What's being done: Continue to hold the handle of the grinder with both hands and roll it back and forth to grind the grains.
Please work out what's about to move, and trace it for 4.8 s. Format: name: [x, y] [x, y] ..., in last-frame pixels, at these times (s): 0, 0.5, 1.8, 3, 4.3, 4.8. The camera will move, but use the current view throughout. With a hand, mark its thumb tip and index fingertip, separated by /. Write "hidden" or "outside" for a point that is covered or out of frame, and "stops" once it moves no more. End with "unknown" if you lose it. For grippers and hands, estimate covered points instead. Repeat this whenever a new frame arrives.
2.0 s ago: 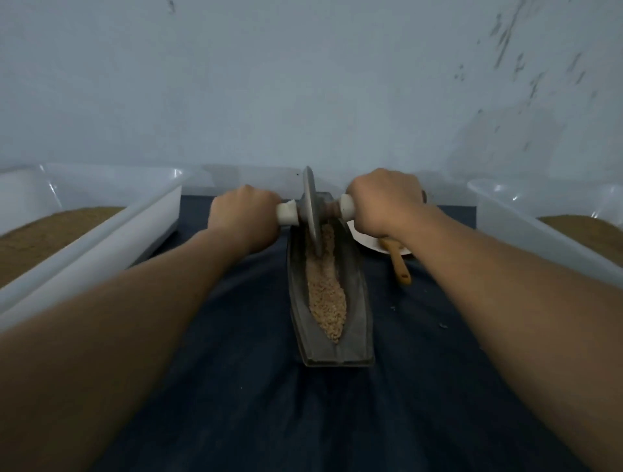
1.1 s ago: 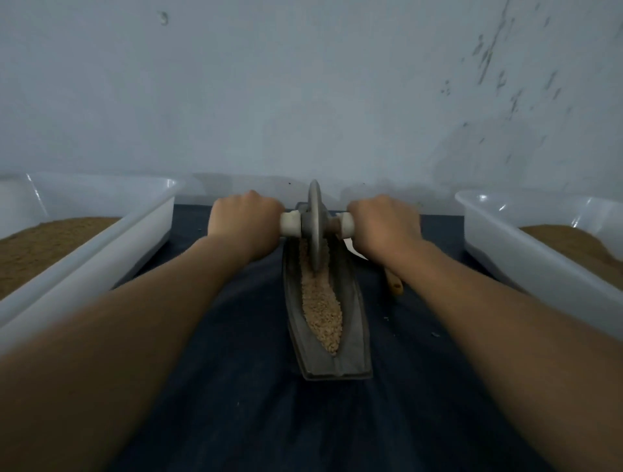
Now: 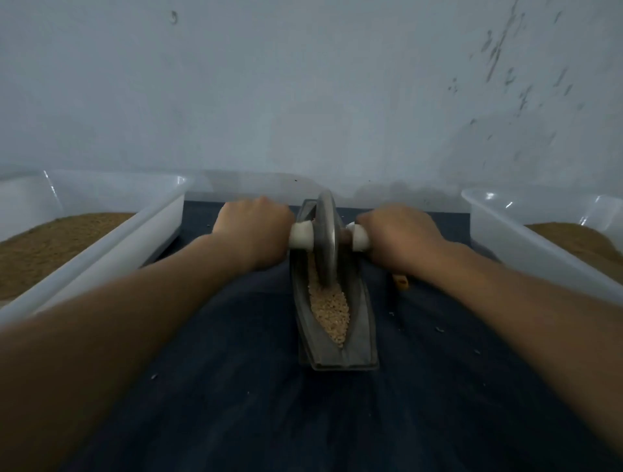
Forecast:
metal grinding wheel with white handles: [327, 236] [320, 244] [332, 222] [322, 266] [330, 252] [328, 258]
left hand: [277, 244]/[280, 237] [274, 250]/[274, 245] [285, 216]/[286, 213] [269, 265]/[266, 258] [275, 255]/[275, 247] [269, 264]/[271, 253]
right hand: [368, 247]/[367, 239] [371, 252]/[368, 243] [361, 236]/[362, 230] [375, 259]/[374, 250] [379, 263]/[379, 252] [382, 265]/[382, 253]

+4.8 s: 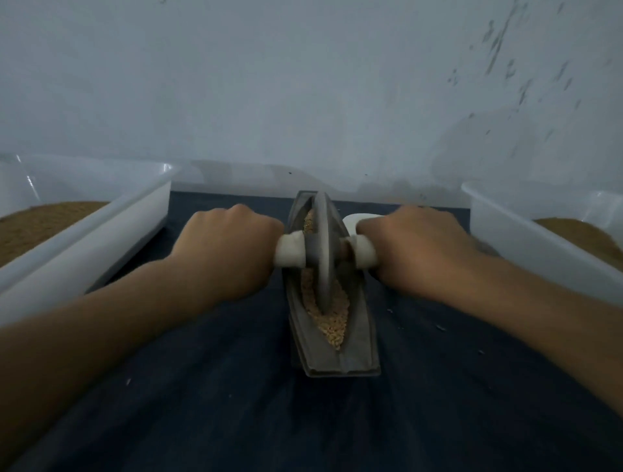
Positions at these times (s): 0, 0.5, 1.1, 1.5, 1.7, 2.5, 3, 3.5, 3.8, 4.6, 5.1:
metal grinding wheel with white handles: [323, 250] [320, 260] [321, 240] [329, 253] [318, 213] [330, 245] [327, 236] [321, 227] [322, 248] [317, 216] [319, 222]
left hand: [260, 257]/[262, 244] [251, 268]/[253, 253] [260, 242]/[260, 237] [256, 254]/[259, 248] [273, 216]/[276, 208] [259, 247]/[266, 242] [269, 230]/[274, 224] [268, 229]/[271, 225] [262, 250]/[262, 239] [269, 222]/[273, 217] [268, 221]/[271, 215]
right hand: [380, 259]/[380, 246] [387, 260]/[385, 245] [367, 243]/[364, 234] [379, 260]/[380, 250] [357, 223]/[352, 216] [370, 254]/[372, 245] [362, 240]/[362, 233] [361, 233]/[355, 228] [371, 258]/[370, 242] [357, 227]/[349, 220] [358, 228]/[350, 221]

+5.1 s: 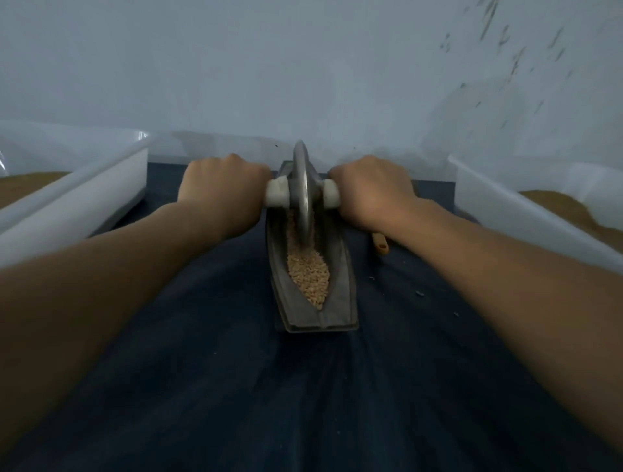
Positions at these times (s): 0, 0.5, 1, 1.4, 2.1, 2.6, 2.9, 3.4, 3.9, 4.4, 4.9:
metal grinding wheel with white handles: [303, 193] [300, 190] [299, 195] [300, 182] [314, 223] [305, 222] [306, 191] [306, 203] [309, 204] [311, 215] [314, 210]
left hand: [250, 191]/[253, 185] [252, 203]/[255, 197] [251, 202]/[254, 198] [257, 194]/[261, 189] [243, 218]/[251, 205] [235, 227]/[233, 215] [246, 198]/[249, 193] [246, 206]/[250, 201] [248, 209]/[252, 204] [242, 222]/[245, 213] [249, 215]/[253, 207]
right hand: [343, 199]/[335, 192] [346, 206]/[338, 199] [346, 198]/[335, 192] [343, 182]/[331, 179] [365, 234]/[361, 217] [368, 217]/[366, 204] [351, 206]/[346, 201] [351, 209]/[346, 200] [355, 216]/[354, 200] [358, 227]/[354, 210] [353, 224]/[356, 210]

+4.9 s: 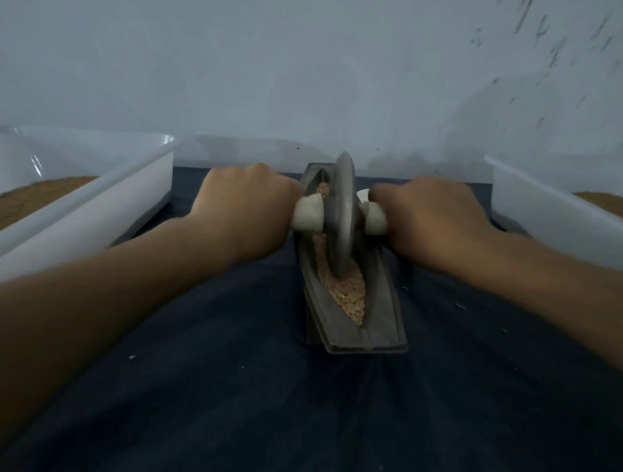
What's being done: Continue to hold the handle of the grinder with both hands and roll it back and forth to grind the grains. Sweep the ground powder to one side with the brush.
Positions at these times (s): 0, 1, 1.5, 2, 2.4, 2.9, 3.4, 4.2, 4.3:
metal grinding wheel with white handles: [343, 214] [328, 194] [306, 176] [268, 154] [257, 148] [243, 144] [261, 151] [260, 148] [256, 148]
orange-handled brush: [415, 243] [415, 243] [415, 243] [409, 228] [401, 199] [336, 114] [336, 139] [338, 163] [342, 163]
left hand: [274, 219]/[279, 211] [272, 199]/[273, 196] [268, 203]/[266, 206] [263, 206]/[256, 204] [260, 204]/[252, 200] [252, 201]/[244, 200] [262, 204]/[253, 200] stops
right hand: [384, 228]/[388, 213] [377, 193]/[371, 187] [408, 175]/[416, 113] [396, 230]/[414, 233] [405, 205]/[413, 204] [346, 91]/[341, 106] [323, 129]/[329, 153] [338, 137]/[344, 164] [341, 131]/[346, 159]

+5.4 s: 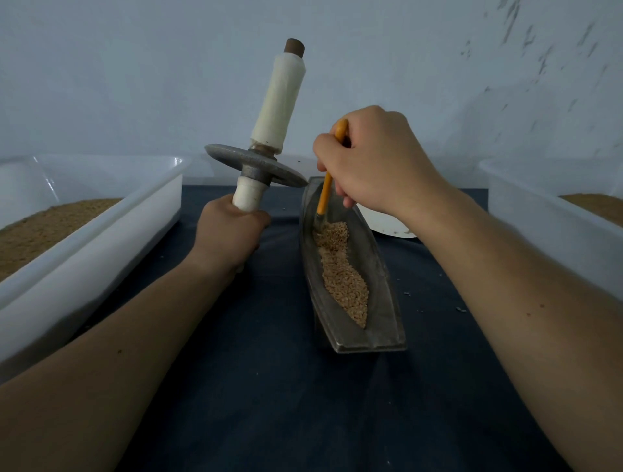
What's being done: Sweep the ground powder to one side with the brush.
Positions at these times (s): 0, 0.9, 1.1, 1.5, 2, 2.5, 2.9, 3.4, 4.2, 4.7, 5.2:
metal grinding wheel with white handles: [257, 165] [260, 165] [261, 165] [260, 165] [262, 166] [265, 167] [267, 168] [267, 168] [271, 170] [280, 173] [278, 172]
orange-handled brush: [328, 180] hidden hidden hidden [340, 216] [349, 190] [340, 213] [347, 206] [351, 204] [353, 215] [343, 219]
left hand: [265, 217]/[257, 214] [266, 218]/[258, 215] [266, 219]/[256, 216] [267, 219]/[259, 215] [268, 219]/[258, 217] [268, 220]/[260, 216] [270, 220]/[262, 217] [271, 220]/[263, 216] [273, 222]/[263, 217] stops

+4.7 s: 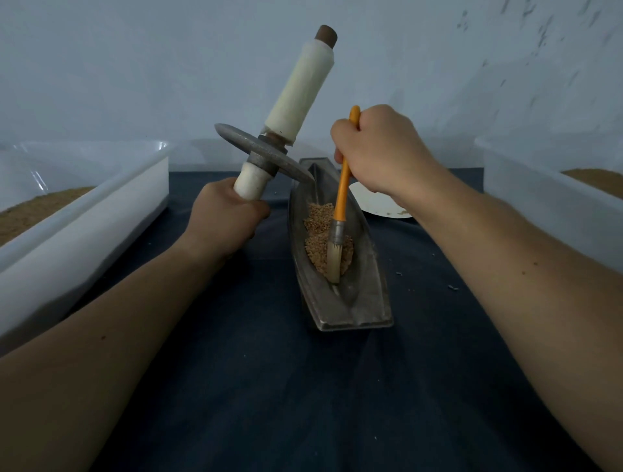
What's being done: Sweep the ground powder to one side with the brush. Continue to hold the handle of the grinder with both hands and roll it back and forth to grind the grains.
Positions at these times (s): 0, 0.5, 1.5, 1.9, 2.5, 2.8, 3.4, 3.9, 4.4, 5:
metal grinding wheel with white handles: [267, 154] [265, 153] [265, 153] [266, 154] [267, 154] [267, 154] [269, 155] [280, 162] [314, 192] [318, 190]
orange-handled brush: [343, 195] [332, 199] [331, 172] [338, 141] [328, 170] [327, 172] [362, 125] [412, 203] [410, 219] [410, 219]
left hand: [264, 209]/[253, 207] [264, 208]/[255, 204] [265, 208]/[257, 202] [264, 208]/[257, 202] [264, 208]/[257, 203] [265, 208]/[258, 201] [266, 208]/[258, 200] [270, 211]/[265, 205] [271, 205]/[261, 206] [269, 201]/[273, 197]
right hand: [342, 127]/[339, 159] [320, 120]/[326, 154] [318, 76]/[340, 126] [334, 65]/[352, 108] [314, 110]/[332, 143] [316, 116]/[335, 148] [375, 58]/[374, 103] [417, 214]/[393, 193] [423, 202]/[405, 112] [359, 189]/[357, 181]

